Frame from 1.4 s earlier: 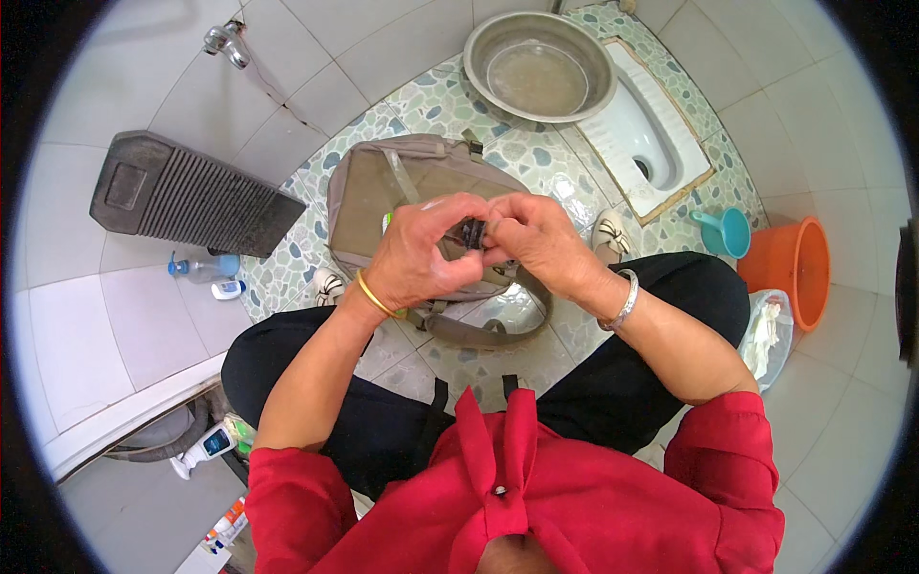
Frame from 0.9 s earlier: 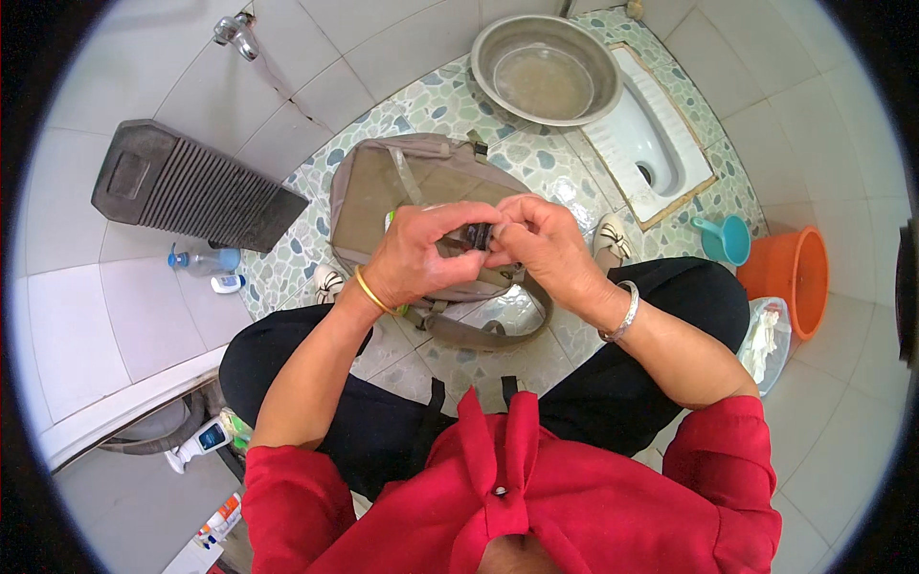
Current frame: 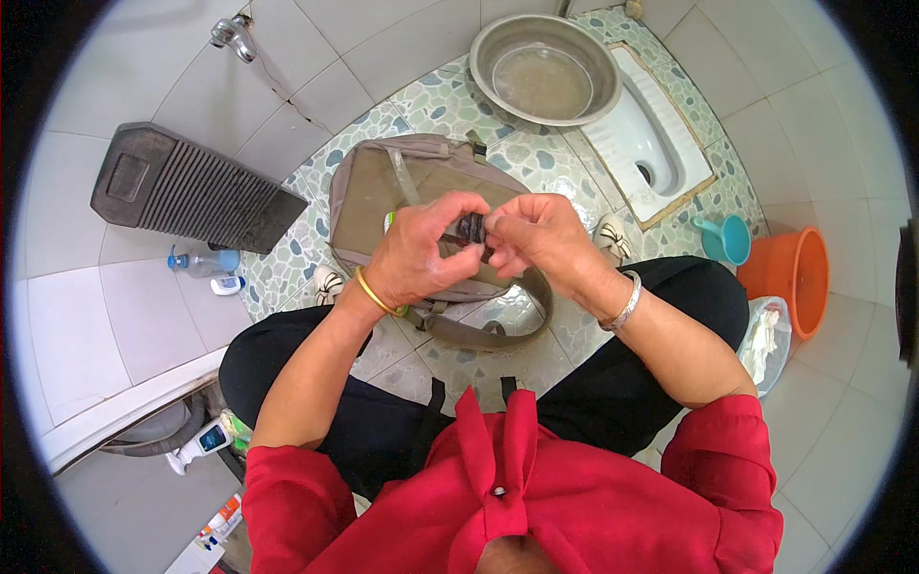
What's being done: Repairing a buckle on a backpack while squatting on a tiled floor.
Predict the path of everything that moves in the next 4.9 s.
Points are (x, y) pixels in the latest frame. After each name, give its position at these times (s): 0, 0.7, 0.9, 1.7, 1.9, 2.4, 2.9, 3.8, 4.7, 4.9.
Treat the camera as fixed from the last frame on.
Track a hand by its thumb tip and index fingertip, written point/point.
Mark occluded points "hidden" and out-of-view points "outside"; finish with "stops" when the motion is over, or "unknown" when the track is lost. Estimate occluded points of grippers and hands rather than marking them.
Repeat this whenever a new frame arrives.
black plastic buckle: (471, 228) (477, 203) (478, 198) (485, 188) (486, 190) (486, 190) (464, 185) (472, 230) (490, 190) (487, 177)
left hand: (473, 250)/(483, 210) (464, 226)/(458, 196) (470, 217)/(463, 202) (481, 210)/(473, 198) (480, 211)/(472, 200) (483, 213)/(476, 200) (461, 205)/(457, 200) (455, 220)/(458, 211) (467, 212)/(462, 206) (489, 220)/(468, 208)
right hand: (491, 221)/(488, 226) (497, 201)/(491, 215) (498, 201)/(492, 215) (497, 200)/(495, 205) (500, 196)/(497, 204) (504, 196)/(500, 205) (475, 226)/(485, 173) (472, 242)/(462, 182) (485, 202)/(480, 167) (477, 183)/(464, 168)

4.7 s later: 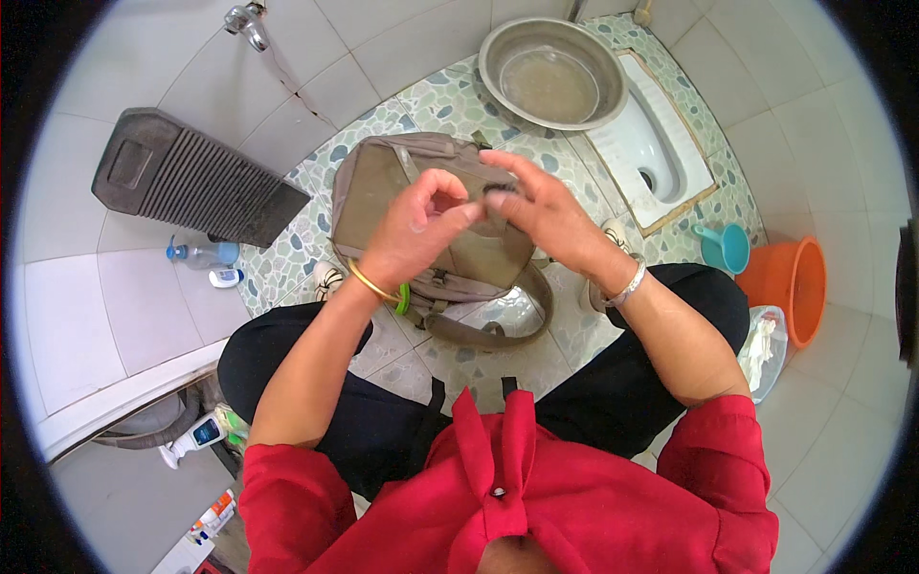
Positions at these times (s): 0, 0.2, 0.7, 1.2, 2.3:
black plastic buckle: (498, 191) (496, 178) (495, 178) (484, 184) (473, 205)
left hand: (476, 211)/(471, 205) (497, 220)/(475, 208) (484, 200)/(471, 197) (478, 204)/(474, 205) (473, 219)/(481, 211)
right hand: (494, 202)/(489, 167) (486, 183)/(473, 168) (487, 182)/(478, 176) (482, 187)/(472, 179) (485, 219)/(473, 196)

